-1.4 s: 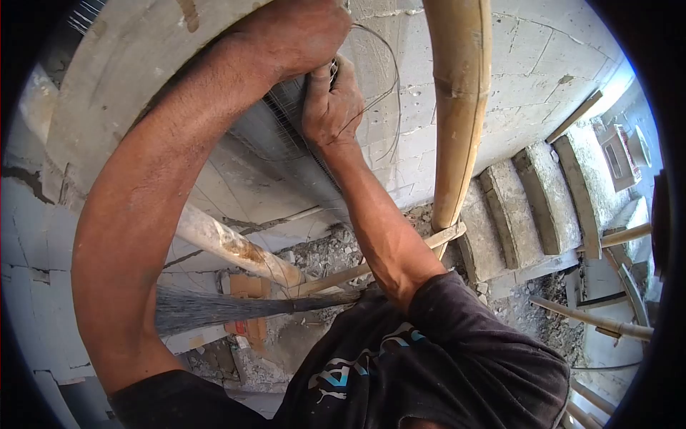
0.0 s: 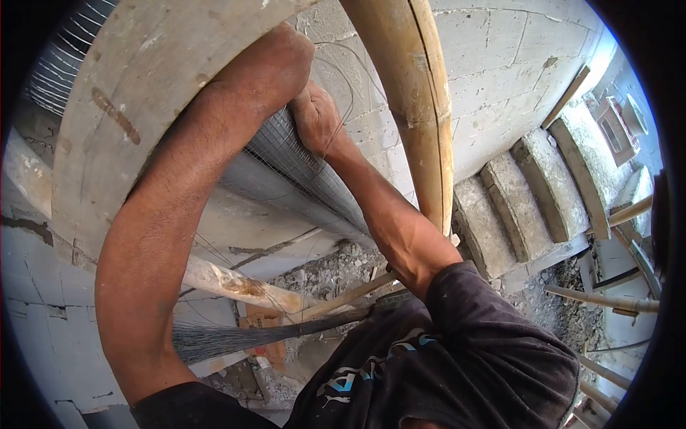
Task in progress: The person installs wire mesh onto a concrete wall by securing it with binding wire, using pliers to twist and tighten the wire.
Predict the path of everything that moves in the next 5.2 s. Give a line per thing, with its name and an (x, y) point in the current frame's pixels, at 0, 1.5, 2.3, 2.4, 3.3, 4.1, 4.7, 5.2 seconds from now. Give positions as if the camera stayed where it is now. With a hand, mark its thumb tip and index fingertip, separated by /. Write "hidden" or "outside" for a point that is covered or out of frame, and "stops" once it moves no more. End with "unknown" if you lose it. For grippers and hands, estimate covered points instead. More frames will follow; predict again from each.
thin dark binding wire strand: (349, 86) (335, 85) (322, 55) (317, 51) (321, 62) (325, 82) (327, 87) (318, 52)
left hand: (301, 54)/(288, 50) (298, 60)/(284, 62) (288, 47)/(282, 48) (290, 45)/(285, 47) (315, 65)/(286, 47) (299, 69)/(274, 50) (298, 73)/(267, 52) (305, 69)/(281, 47)
right hand: (292, 85)/(283, 86) (435, 281)/(420, 255) (342, 70)/(322, 47) (329, 70)/(321, 55) (346, 82)/(336, 54) (357, 116)/(337, 86) (350, 103)/(343, 86) (344, 66)/(337, 41)

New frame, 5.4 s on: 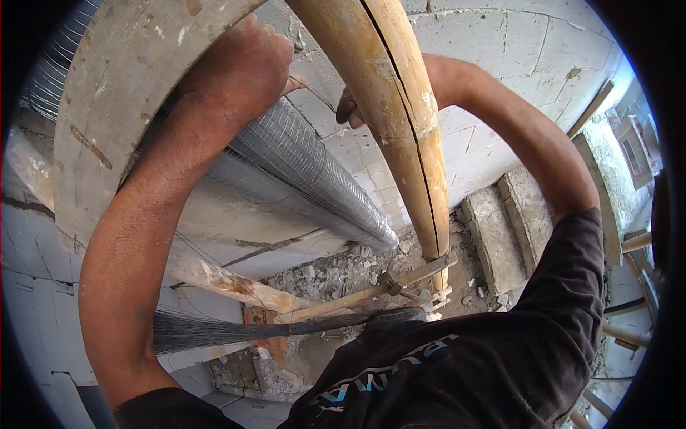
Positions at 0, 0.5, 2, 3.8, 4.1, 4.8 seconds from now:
rusty long-handled pincer pliers: (398, 289) (398, 289) (398, 289) hidden (305, 65) (290, 63)
thin dark binding wire strand: (319, 98) (296, 104) (300, 69) hidden (316, 80) (300, 72)
right hand: (370, 126)/(342, 88) (327, 45)/(316, 31) (437, 294)/(443, 269) unknown

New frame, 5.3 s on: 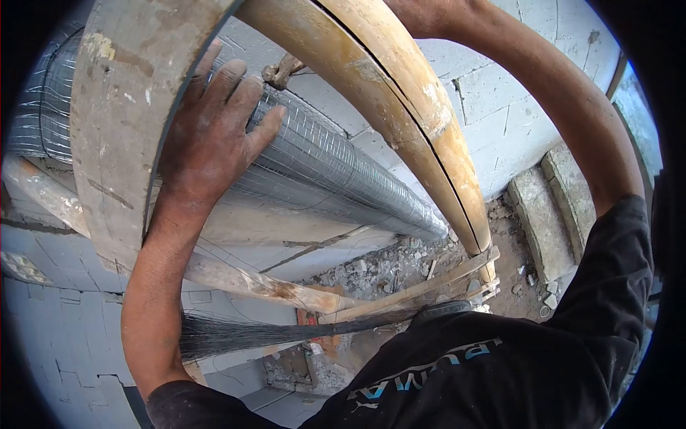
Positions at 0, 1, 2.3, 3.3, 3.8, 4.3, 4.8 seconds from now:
rusty long-handled pincer pliers: (294, 62) (319, 60) (336, 64) (313, 42) (310, 43) (330, 48) (322, 47)
thin dark binding wire strand: (302, 73) (281, 51) (277, 80) (281, 47) (275, 52) hidden hidden
left hand: (269, 113)/(254, 86) (269, 115)/(251, 91) (273, 109)/(254, 90) (280, 101)/(232, 38) (296, 107)/(179, 161) (277, 100)/(186, 146) (282, 103)/(185, 152)
right hand: (349, 11)/(352, 10) (385, 41)/(368, 0) (438, 89)/(451, 68) (390, 10)/outside (390, 9)/outside (412, 15)/outside (404, 0)/outside

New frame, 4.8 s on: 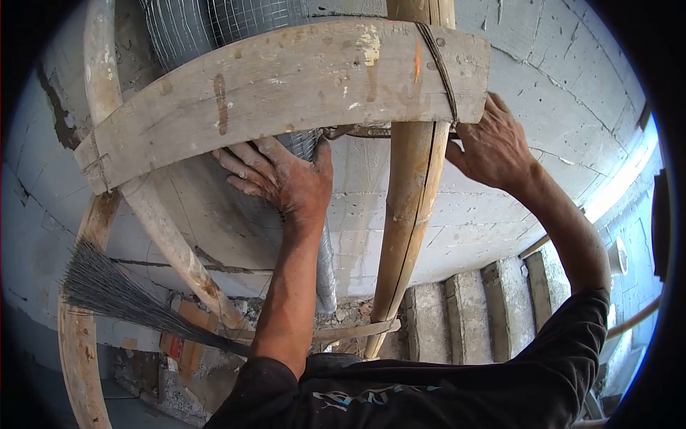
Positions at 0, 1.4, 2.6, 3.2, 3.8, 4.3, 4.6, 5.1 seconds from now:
rusty long-handled pincer pliers: (377, 132) hidden hidden (394, 155) (398, 138) (393, 148) stops
right hand: (442, 141)/(444, 109) (427, 145)/(426, 133) (438, 136)/(436, 132) (432, 181)/(433, 172) (435, 155)/(432, 130) (434, 144)/(441, 165) (434, 162)/(428, 135) (434, 160)/(436, 172)

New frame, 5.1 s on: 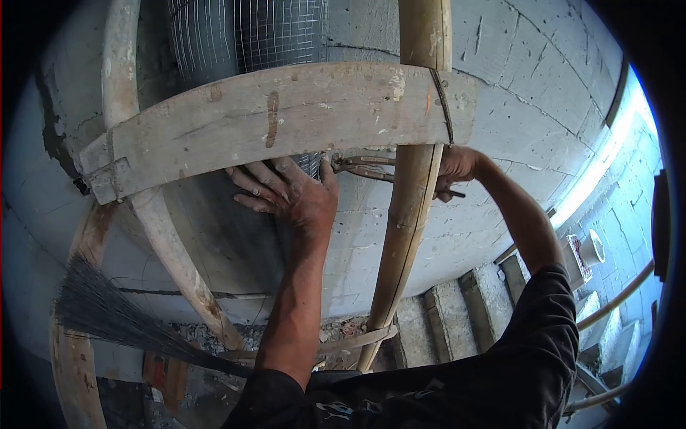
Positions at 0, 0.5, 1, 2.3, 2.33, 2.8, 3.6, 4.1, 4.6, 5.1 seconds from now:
rusty long-handled pincer pliers: (384, 169) (442, 259) (480, 335) (373, 328) (370, 325) (340, 320) (347, 343) (350, 337) (348, 346) (344, 347)
left hand: (323, 165)/(267, 142) (333, 182)/(261, 149) (279, 220)/(228, 199) (271, 228)/(236, 211) (271, 228)/(237, 210) (267, 222)/(240, 210) (288, 247)/(239, 223) (280, 241)/(250, 213) (258, 293)/(262, 284) (187, 384)/(198, 379)
right hand: (422, 176)/(422, 187) (451, 277)/(442, 276) (472, 337)/(471, 334) (350, 344)/(349, 327) (349, 341)/(349, 322) (335, 341)/(340, 323) (346, 353)/(354, 343) (351, 353)/(359, 342) (357, 342)/(361, 334) (255, 364)/(262, 345)

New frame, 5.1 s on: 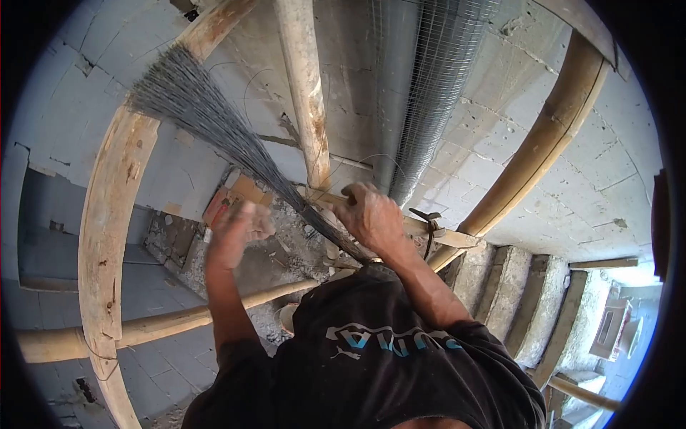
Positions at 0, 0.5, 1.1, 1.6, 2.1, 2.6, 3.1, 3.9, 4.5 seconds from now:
thin dark binding wire strand: hidden (303, 189) (344, 161) (531, 255) (520, 259) (510, 263) (495, 274) (489, 295) (477, 298)
left hand: (248, 205)/(262, 207) (301, 210)/(301, 200) (314, 207)/(306, 195) (317, 202)/(311, 190) (322, 231)/(302, 213) (536, 216)/(543, 211) (522, 233)/(530, 250) (483, 252)/(480, 255) (462, 223)/(462, 228)
right hand: (335, 205)/(352, 191) (308, 182)/(311, 181) (363, 141)/(337, 139) unknown

